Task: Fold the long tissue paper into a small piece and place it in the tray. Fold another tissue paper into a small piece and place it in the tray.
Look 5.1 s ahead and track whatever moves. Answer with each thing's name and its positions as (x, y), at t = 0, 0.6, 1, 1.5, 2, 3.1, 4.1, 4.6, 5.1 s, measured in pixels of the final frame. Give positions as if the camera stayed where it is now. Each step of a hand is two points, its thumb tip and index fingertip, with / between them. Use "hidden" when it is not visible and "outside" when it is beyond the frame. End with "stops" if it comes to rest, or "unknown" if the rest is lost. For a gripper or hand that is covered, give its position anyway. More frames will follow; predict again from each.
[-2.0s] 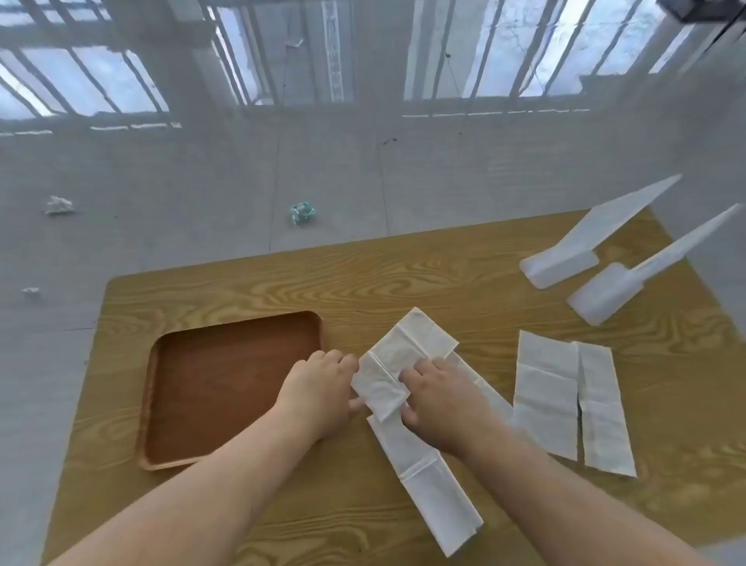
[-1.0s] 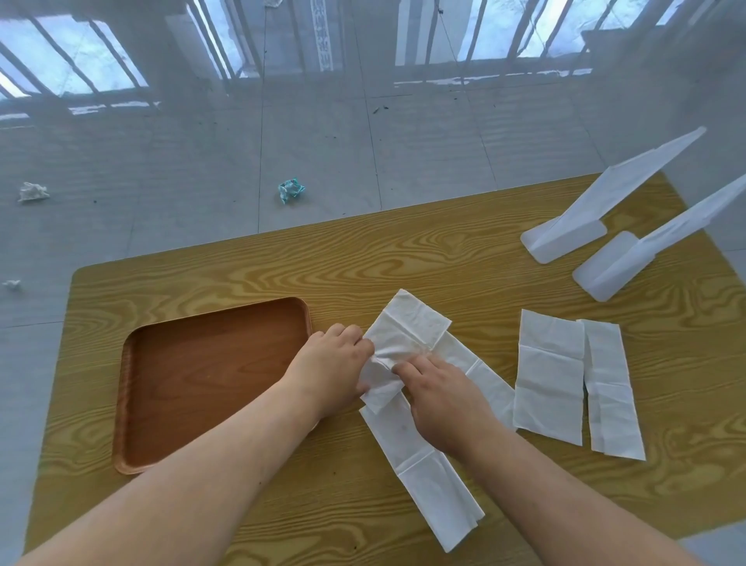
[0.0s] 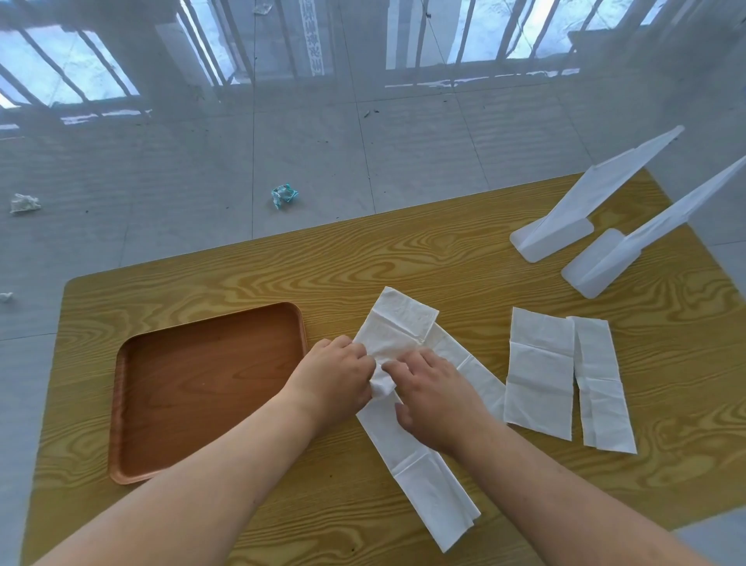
white tissue paper: (393, 333) (396, 340) (396, 338) (392, 340) (389, 331) (361, 336) (229, 385) (223, 385) (223, 385)
white tissue paper: (416, 464) (416, 464) (416, 464) (416, 464) (416, 464) (416, 464) (416, 464) (403, 440) (378, 393)
left hand: (368, 377)/(362, 376) (376, 358)/(369, 358) (387, 383)/(377, 363) (390, 368)/(381, 366) (383, 352)/(370, 326) (352, 327)/(326, 318) (184, 383)/(164, 388) (352, 481)/(365, 440) (368, 442)/(357, 406)
right hand: (400, 402)/(388, 370) (415, 359)/(416, 370) (415, 380)/(409, 379) (426, 363)/(425, 369) (425, 344)/(416, 338) (374, 333)/(366, 329) (242, 374)/(257, 385) (392, 478)/(389, 454) (409, 438)/(395, 413)

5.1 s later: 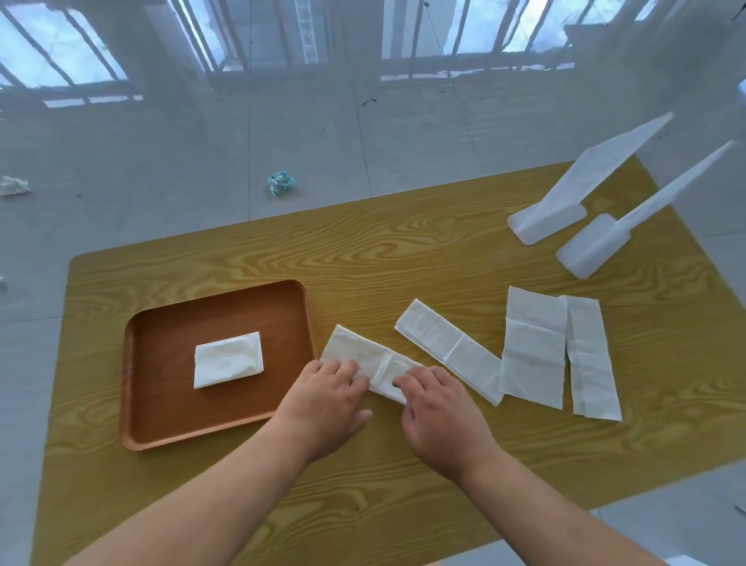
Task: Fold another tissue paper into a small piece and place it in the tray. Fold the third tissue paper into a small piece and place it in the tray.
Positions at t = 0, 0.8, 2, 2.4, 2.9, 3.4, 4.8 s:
white tissue paper: (379, 368) (401, 370) (410, 351) (318, 342) (240, 358) (240, 355) (225, 357)
white tissue paper: (452, 349) (452, 349) (452, 349) (452, 349) (452, 349) (452, 349) (415, 368)
left hand: (370, 411)/(359, 379) (362, 354)/(356, 350) (403, 352)/(394, 331) (286, 329)/(297, 348) (194, 354)/(185, 378) (243, 368)/(234, 358) (409, 332)/(395, 342)
right hand: (410, 406)/(396, 384) (449, 419)/(429, 389) (421, 347)/(425, 345) (333, 344)/(320, 339) (250, 340)/(263, 354) (308, 336)/(316, 322) (445, 399)/(426, 369)

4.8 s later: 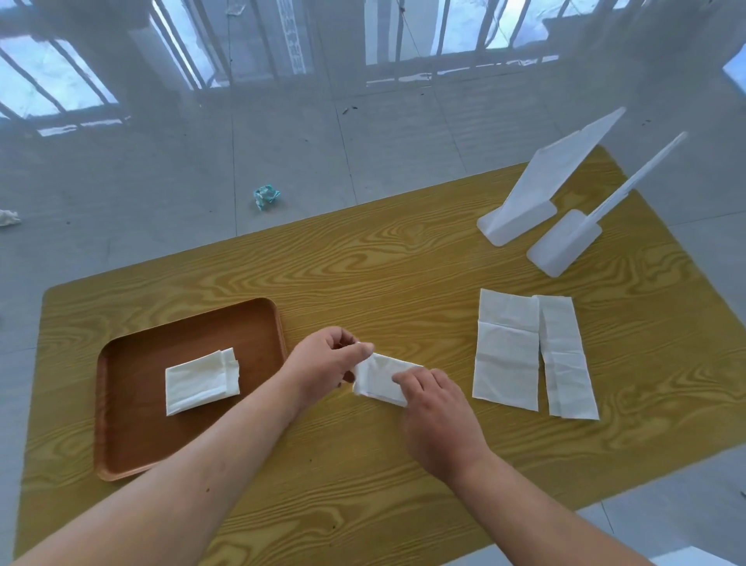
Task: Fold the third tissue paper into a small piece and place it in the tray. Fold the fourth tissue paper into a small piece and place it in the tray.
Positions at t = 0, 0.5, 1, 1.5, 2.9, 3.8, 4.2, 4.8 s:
white tissue paper: (387, 379) (396, 383) (388, 359) (267, 374) (202, 382) stops
white tissue paper: (507, 349) (507, 349) (507, 349) (507, 349) (501, 344) (362, 366) (376, 372) (378, 370)
left hand: (372, 345)/(361, 356) (380, 377)/(364, 373) (366, 365)/(364, 350) (217, 374)/(221, 380) (371, 400)/(369, 360) (346, 371)/(316, 350) (358, 364)/(313, 345) (354, 358)/(323, 338)
right hand: (415, 410)/(396, 380) (429, 408)/(410, 388) (390, 359)/(391, 359) (267, 379)/(266, 389) (454, 375)/(472, 346) (418, 406)/(398, 369) (424, 412)/(407, 379) (418, 411)/(400, 377)

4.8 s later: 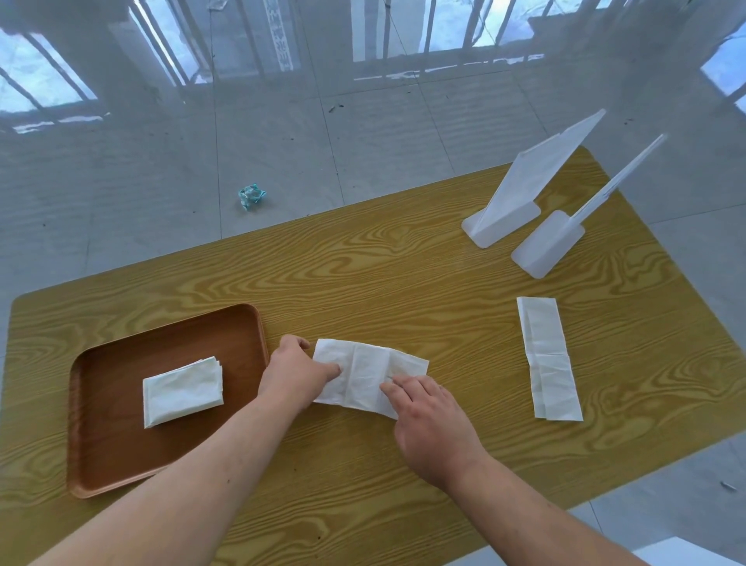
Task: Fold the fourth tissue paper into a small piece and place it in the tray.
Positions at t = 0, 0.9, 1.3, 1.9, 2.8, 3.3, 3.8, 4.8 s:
white tissue paper: (364, 376) (369, 370) (368, 371) (380, 373) (382, 386) (277, 383) (190, 389) (182, 392)
left hand: (338, 364)/(307, 344) (354, 354)/(322, 343) (333, 375)/(323, 368) (359, 379)/(361, 367) (364, 396)/(369, 379) (249, 385)/(246, 375) (150, 385)/(135, 412) (367, 396)/(362, 347)
right hand: (403, 418)/(386, 383) (401, 422)/(384, 390) (395, 424)/(377, 389) (397, 428)/(378, 402) (393, 392)/(400, 338) (290, 387)/(285, 389) (205, 381)/(216, 392) (481, 361)/(513, 323)

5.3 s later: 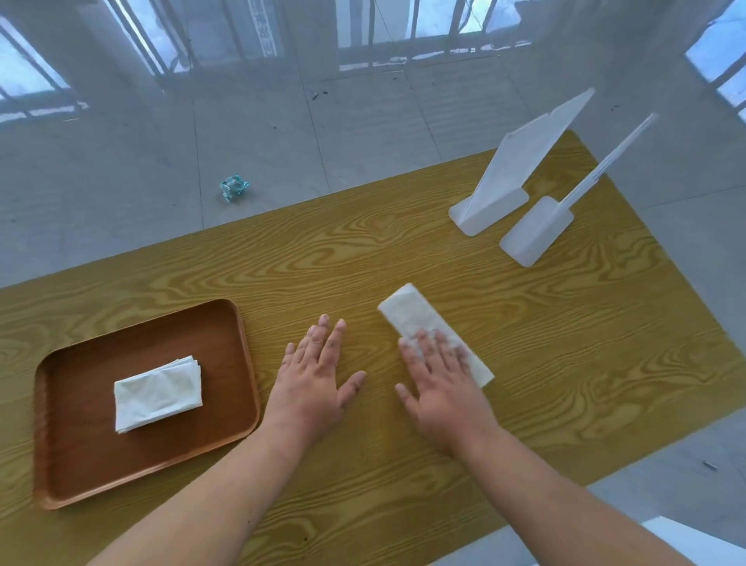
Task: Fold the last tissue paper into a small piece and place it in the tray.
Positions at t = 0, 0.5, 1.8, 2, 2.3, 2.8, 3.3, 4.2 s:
white tissue paper: (434, 336) (355, 361) (390, 373) (385, 366) (375, 367) (357, 371) (268, 362) (177, 392)
left hand: (362, 371)/(337, 318) (327, 390)/(314, 346) (381, 364)/(376, 350) (374, 389)/(374, 349) (358, 368)/(335, 340) (340, 380)/(342, 365) (226, 384)/(234, 368) (131, 408)/(90, 385)
right hand: (399, 381)/(407, 335) (361, 417)/(368, 363) (442, 388)/(437, 360) (405, 410)/(393, 369) (386, 422)/(382, 375) (356, 408)/(358, 364) (258, 376)/(262, 372) (160, 394)/(181, 364)

